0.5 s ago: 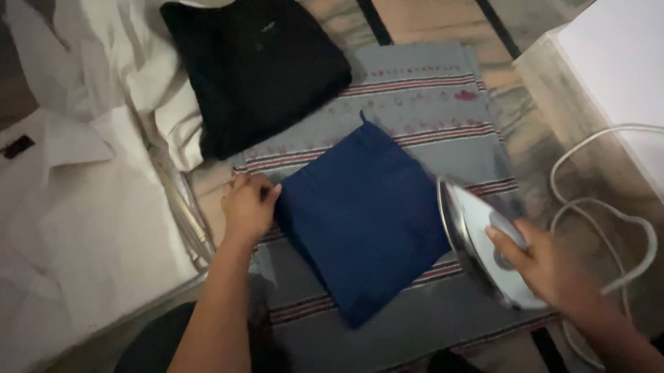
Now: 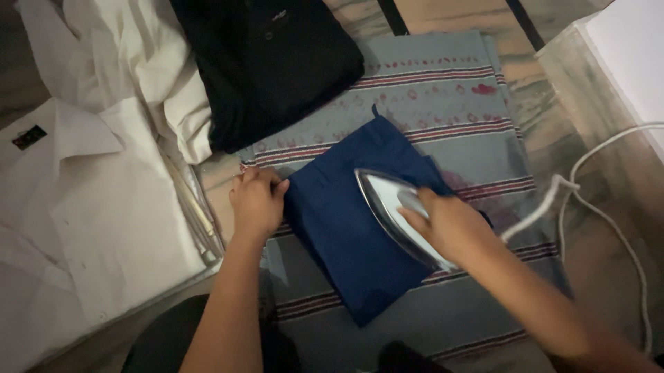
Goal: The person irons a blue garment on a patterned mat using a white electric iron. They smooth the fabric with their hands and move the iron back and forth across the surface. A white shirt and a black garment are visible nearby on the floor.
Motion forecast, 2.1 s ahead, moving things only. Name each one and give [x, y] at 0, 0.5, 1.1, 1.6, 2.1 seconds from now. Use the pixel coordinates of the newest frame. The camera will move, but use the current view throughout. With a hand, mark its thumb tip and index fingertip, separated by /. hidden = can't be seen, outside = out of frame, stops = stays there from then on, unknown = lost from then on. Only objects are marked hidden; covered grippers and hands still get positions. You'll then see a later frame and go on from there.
white electric iron: [407, 219] [548, 274] [525, 224] [489, 194] [439, 170]
folded blue garment: [365, 220] [396, 218] [412, 198] outside [281, 28]
left hand: [286, 184]/[279, 184] [357, 165]/[326, 148] [405, 173]/[387, 148] outside [209, 141]/[188, 119]
right hand: [402, 210]/[421, 200] [573, 267]/[576, 287] [536, 207]/[535, 223] [510, 172]/[510, 183] [442, 180]/[461, 171]

